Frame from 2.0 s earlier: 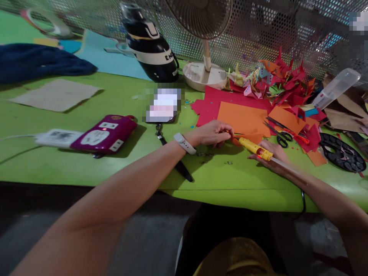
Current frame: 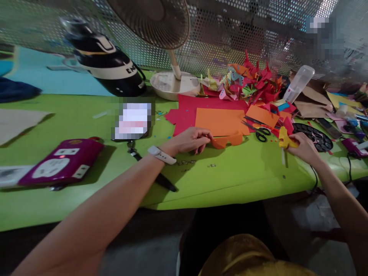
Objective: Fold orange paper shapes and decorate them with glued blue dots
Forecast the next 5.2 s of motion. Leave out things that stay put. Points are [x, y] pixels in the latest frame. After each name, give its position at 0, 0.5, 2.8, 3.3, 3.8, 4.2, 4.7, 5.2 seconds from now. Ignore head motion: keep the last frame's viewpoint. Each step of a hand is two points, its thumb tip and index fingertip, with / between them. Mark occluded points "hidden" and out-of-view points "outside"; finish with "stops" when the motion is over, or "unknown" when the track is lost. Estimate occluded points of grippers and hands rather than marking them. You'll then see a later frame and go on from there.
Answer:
metal tweezers: hidden hidden hidden hidden [295, 97] [242, 102] [248, 102] [242, 108]
right hand: [286, 147]/[287, 139] [289, 137]/[291, 133] unknown

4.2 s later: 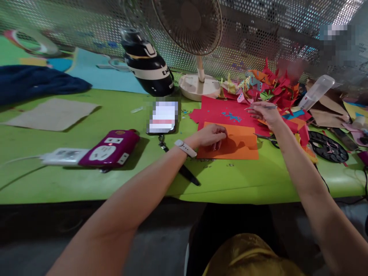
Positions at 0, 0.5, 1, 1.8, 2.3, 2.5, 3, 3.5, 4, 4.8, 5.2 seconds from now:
metal tweezers: [260, 107] [265, 107] [259, 113] [259, 117] [255, 116] [256, 116] [255, 116] [255, 116] [255, 116] [256, 111] [254, 112]
right hand: [251, 107]/[253, 105] [250, 109]/[254, 114] [244, 118]/[251, 117] [248, 116]/[250, 116] [245, 117]/[247, 116] [245, 117]/[247, 116] [245, 117]/[247, 116] [244, 117]/[246, 116] [244, 116]/[246, 116] [246, 111]/[249, 111] [244, 111]/[246, 111]

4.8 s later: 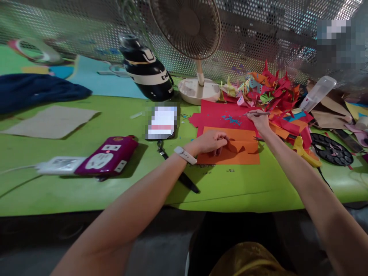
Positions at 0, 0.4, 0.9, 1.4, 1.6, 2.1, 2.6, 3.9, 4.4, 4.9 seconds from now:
metal tweezers: [256, 113] [255, 114] [255, 115] [255, 115] [256, 115] [257, 118] [256, 121] [259, 120] [260, 131] [258, 141]
tiny blue paper dot: hidden hidden hidden hidden hidden hidden hidden [242, 122] [234, 136] [233, 143]
right hand: [247, 113]/[249, 113] [244, 113]/[246, 114] [244, 114]/[245, 115] [245, 115]/[246, 115] [245, 115]/[246, 115] [246, 119]/[248, 118] [244, 123]/[245, 122] [246, 120]/[248, 121] [244, 131]/[247, 131] [242, 140]/[244, 140]

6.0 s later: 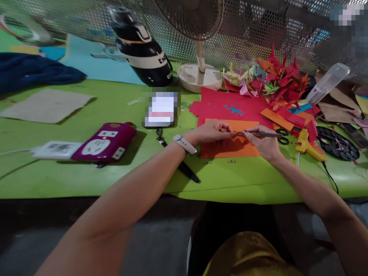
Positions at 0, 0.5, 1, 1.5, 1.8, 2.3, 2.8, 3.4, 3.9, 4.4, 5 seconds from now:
metal tweezers: [259, 134] [259, 134] [259, 134] [259, 134] [259, 134] [259, 135] [262, 134] [262, 132] [268, 126] [270, 114] [261, 110]
right hand: [244, 133]/[245, 134] [244, 133]/[245, 133] [243, 134]/[245, 134] [243, 134]/[245, 133] [243, 134]/[245, 134] [243, 135]/[245, 135] [244, 133]/[247, 133] [245, 132]/[248, 132] [254, 124]/[256, 124] [259, 107]/[262, 115] [248, 110]/[250, 110]

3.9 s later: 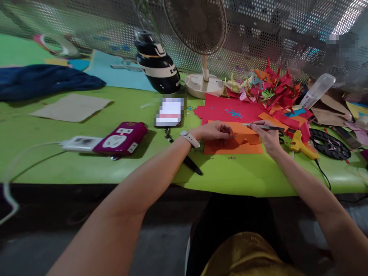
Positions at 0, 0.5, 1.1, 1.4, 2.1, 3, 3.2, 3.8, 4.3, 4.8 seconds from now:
metal tweezers: [263, 126] [265, 116] [257, 113] [253, 112] [252, 110] [260, 114] [261, 115] [266, 120] [260, 125] [259, 124]
right hand: [251, 124]/[253, 125] [255, 110]/[259, 117] [246, 114]/[248, 114] [241, 114]/[242, 113] [241, 114]/[244, 113] [248, 114]/[254, 112] [248, 117]/[254, 116] [254, 120]/[258, 119] [253, 127]/[253, 126] [253, 125]/[252, 121]

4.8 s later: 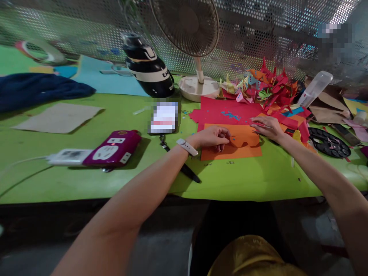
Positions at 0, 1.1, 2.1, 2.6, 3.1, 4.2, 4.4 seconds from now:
yellow hot glue gun: [300, 141] [301, 145] [277, 147] [255, 150] [257, 146] [254, 144] [254, 144]
metal tweezers: [258, 126] [260, 134] stops
right hand: [251, 126]/[250, 123] [306, 155]/[303, 140] unknown

